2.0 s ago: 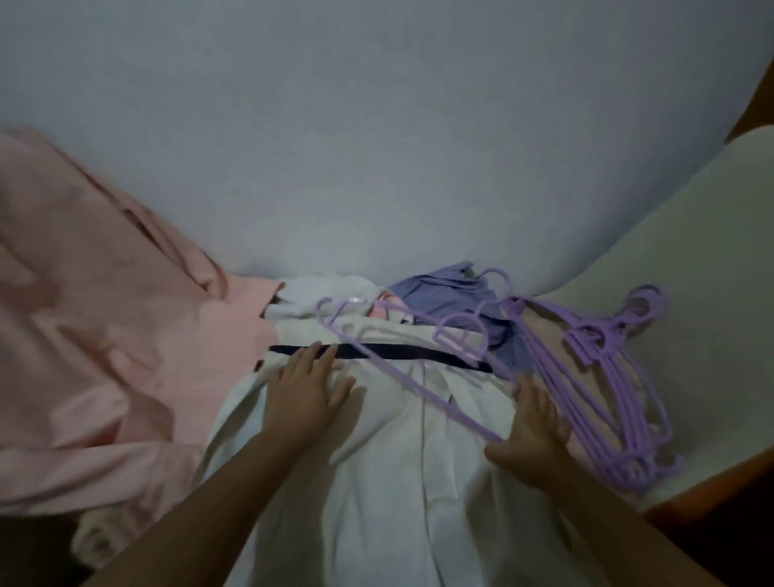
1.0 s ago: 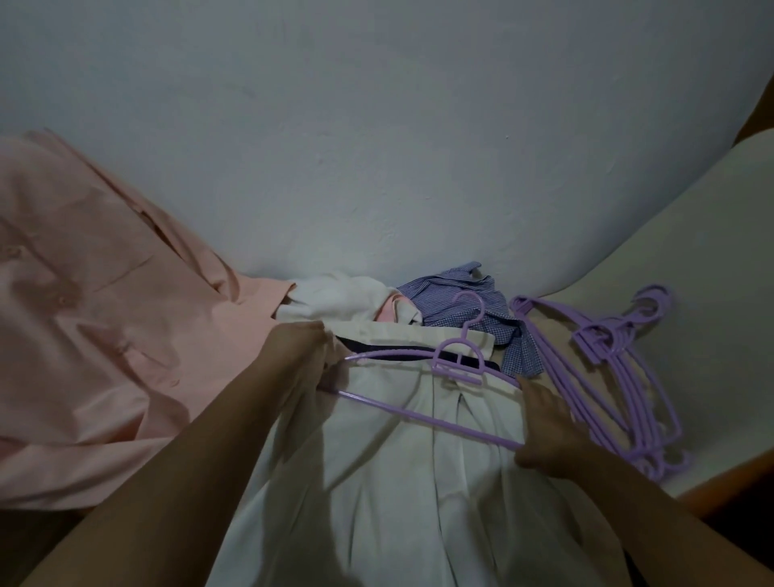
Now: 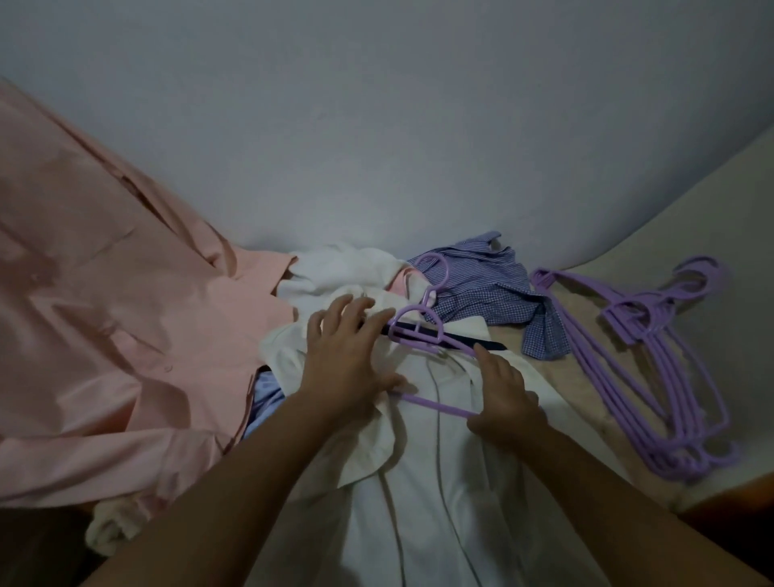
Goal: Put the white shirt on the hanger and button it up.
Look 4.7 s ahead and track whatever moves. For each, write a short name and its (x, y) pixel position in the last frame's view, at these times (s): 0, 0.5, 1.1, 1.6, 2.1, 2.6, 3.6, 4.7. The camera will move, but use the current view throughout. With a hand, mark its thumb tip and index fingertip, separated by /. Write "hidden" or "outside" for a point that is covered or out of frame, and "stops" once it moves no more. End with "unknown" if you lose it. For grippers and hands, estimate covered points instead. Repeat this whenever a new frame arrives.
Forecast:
white shirt with navy collar lining: (411, 466) (426, 457) (437, 445) (432, 443) (428, 457) (413, 453) (417, 474) (413, 493)
purple plastic hanger: (415, 344) (409, 352) (401, 349) (409, 343) (387, 349) (403, 328) (422, 346) (422, 346)
left hand: (409, 381)/(389, 309) (395, 401)/(372, 319) (385, 394)/(375, 325) (396, 392)/(380, 324) (353, 392)/(358, 329) (384, 379)/(368, 313) (381, 368)/(369, 350) (398, 418)/(383, 409)
right hand: (466, 420)/(478, 341) (465, 356)/(481, 344) (516, 343)/(502, 329) (487, 332)/(479, 301) (522, 332)/(498, 303) (436, 345)/(442, 313) (461, 368)/(442, 368) (406, 403)/(405, 394)

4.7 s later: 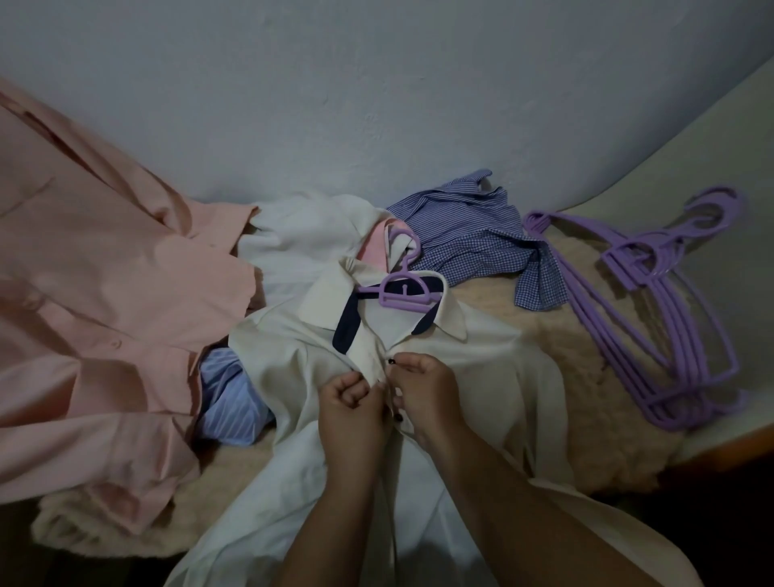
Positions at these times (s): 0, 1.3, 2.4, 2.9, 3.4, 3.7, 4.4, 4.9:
white shirt with navy collar lining: (399, 460) (411, 465) (408, 468) (400, 462) (404, 492) (406, 507) (408, 524) (409, 526)
left hand: (380, 383)/(363, 375) (404, 372)/(401, 342) (389, 363)/(412, 351) (396, 370)/(397, 347) (383, 465)/(380, 439) (385, 467)/(375, 426) (392, 467)/(374, 428) (387, 463)/(378, 427)
right hand: (389, 366)/(388, 357) (417, 362)/(404, 358) (406, 370)/(399, 358) (415, 360)/(420, 341) (431, 469)/(427, 469) (407, 456)/(399, 459) (412, 453)/(400, 453) (420, 453)/(408, 454)

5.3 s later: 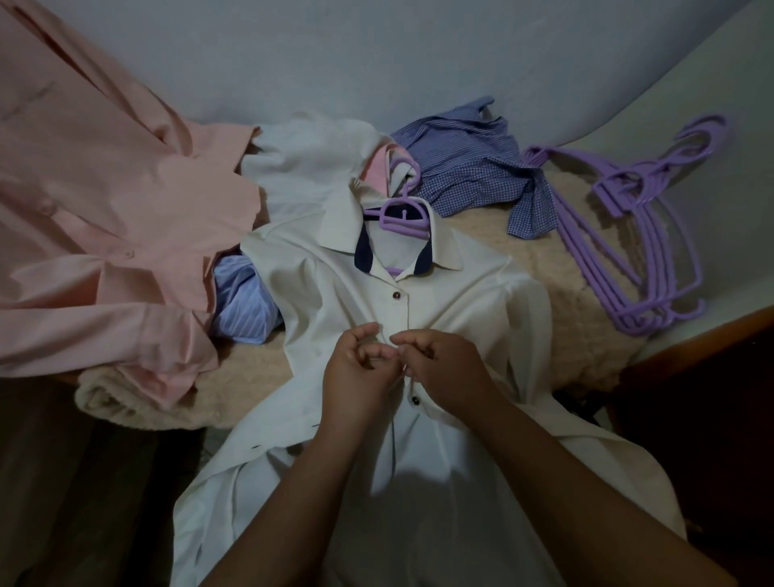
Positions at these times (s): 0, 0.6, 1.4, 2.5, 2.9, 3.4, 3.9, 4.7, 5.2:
white shirt with navy collar lining: (405, 405) (402, 408) (413, 376) (413, 409) (417, 417) (417, 430) (421, 450) (417, 439) (417, 413)
left hand: (394, 358)/(380, 327) (396, 353)/(384, 331) (420, 349)/(393, 309) (407, 354)/(388, 329) (403, 370)/(391, 347) (416, 399)/(404, 386) (411, 421)/(396, 399) (409, 404)/(399, 384) (408, 362)/(394, 338)
right hand: (405, 344)/(389, 335) (414, 346)/(402, 336) (431, 323)/(436, 314) (420, 356)/(448, 349) (428, 363)/(450, 357) (435, 391)/(449, 381) (419, 406)/(439, 401) (419, 391)/(447, 382) (419, 359)/(449, 353)

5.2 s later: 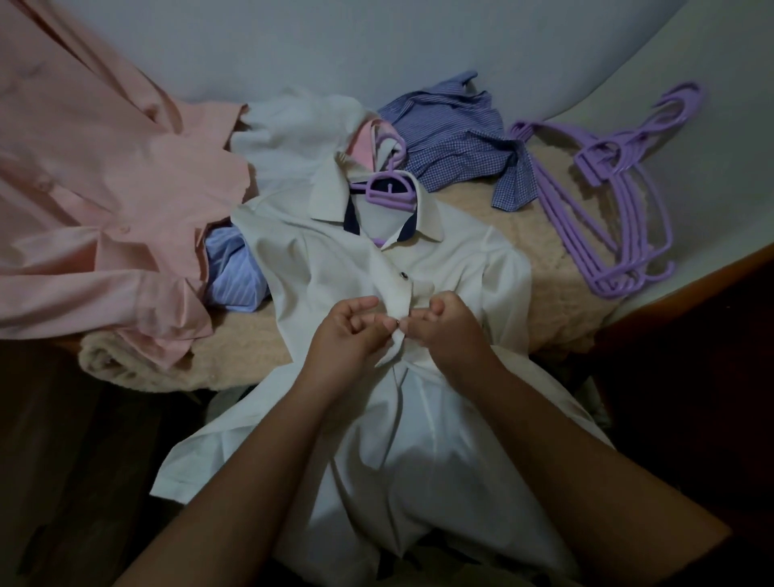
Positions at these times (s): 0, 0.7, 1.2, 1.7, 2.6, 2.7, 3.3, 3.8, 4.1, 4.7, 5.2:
white shirt with navy collar lining: (399, 369) (385, 338) (389, 326) (375, 221) (387, 244) (392, 249) (388, 267) stops
purple plastic hanger: (391, 200) (391, 200) (384, 194) (387, 62) (386, 120) stops
left hand: (390, 322)/(378, 302) (367, 236)/(338, 197) (364, 236)/(330, 193) (356, 111)/(316, 55) (369, 201)/(355, 168) (371, 225)/(356, 193) (340, 324)/(313, 297) (399, 301)/(373, 268) (391, 299)/(366, 266) (381, 294)/(366, 277) (388, 301)/(375, 280)
right hand: (401, 320)/(429, 312) (401, 244)/(428, 179) (415, 251)/(409, 161) (410, 122)/(432, 25) (417, 210)/(425, 172) (419, 234)/(426, 206) (384, 358)/(382, 347) (417, 290)/(410, 282) (410, 298)/(404, 288) (397, 293)/(391, 293) (397, 291)/(390, 282)

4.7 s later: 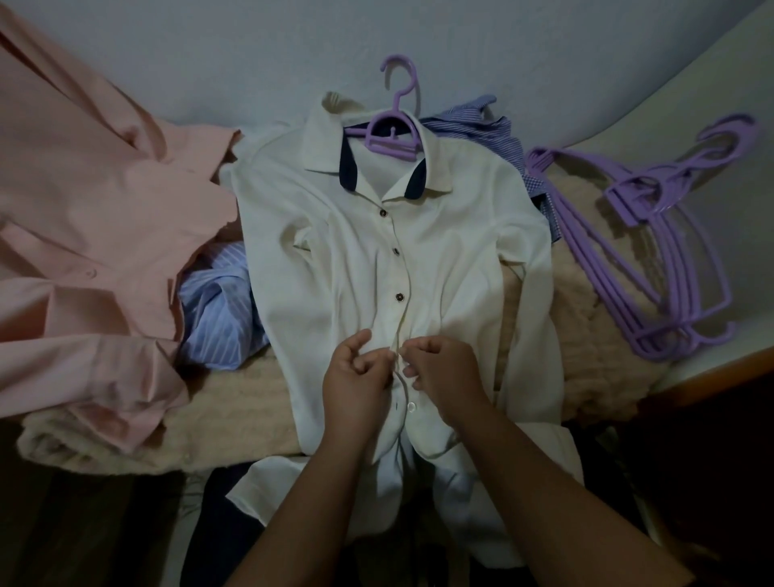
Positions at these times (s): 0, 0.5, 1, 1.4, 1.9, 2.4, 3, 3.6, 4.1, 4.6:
left hand: (388, 352)/(371, 331) (396, 359)/(382, 334) (394, 360)/(383, 350) (408, 401)/(401, 400) (407, 426)/(388, 392) (376, 403)/(359, 373) (389, 377)/(371, 351) (386, 369)/(360, 348) (395, 379)/(370, 354) (391, 382)/(375, 366)
right hand: (406, 349)/(400, 353) (407, 350)/(399, 339) (411, 363)/(411, 352) (430, 379)/(426, 367) (420, 409)/(414, 390) (401, 406)/(413, 394) (409, 364)/(427, 364) (402, 372)/(421, 366) (396, 370)/(385, 364) (403, 369)/(419, 334)

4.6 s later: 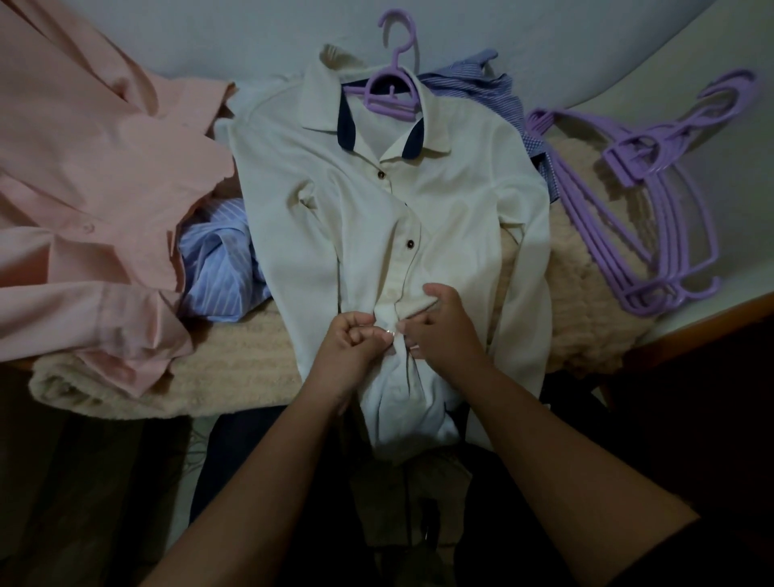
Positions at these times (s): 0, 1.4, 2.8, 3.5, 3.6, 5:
white shirt with navy collar lining: (402, 260) (410, 248) (409, 243) (407, 230) (406, 237) (407, 242)
purple plastic hanger: (391, 105) (391, 105) (394, 117) (401, 120) (401, 127) (402, 116)
left hand: (388, 336)/(373, 320) (371, 105)/(369, 86) (367, 86)/(378, 65) (341, 56)/(357, 63) (348, 72)/(354, 75) (396, 132)/(389, 77)
right hand: (400, 324)/(416, 291) (436, 112)/(440, 102) (423, 100)/(417, 99) (456, 109)/(453, 89) (458, 113)/(459, 93) (464, 87)/(451, 117)

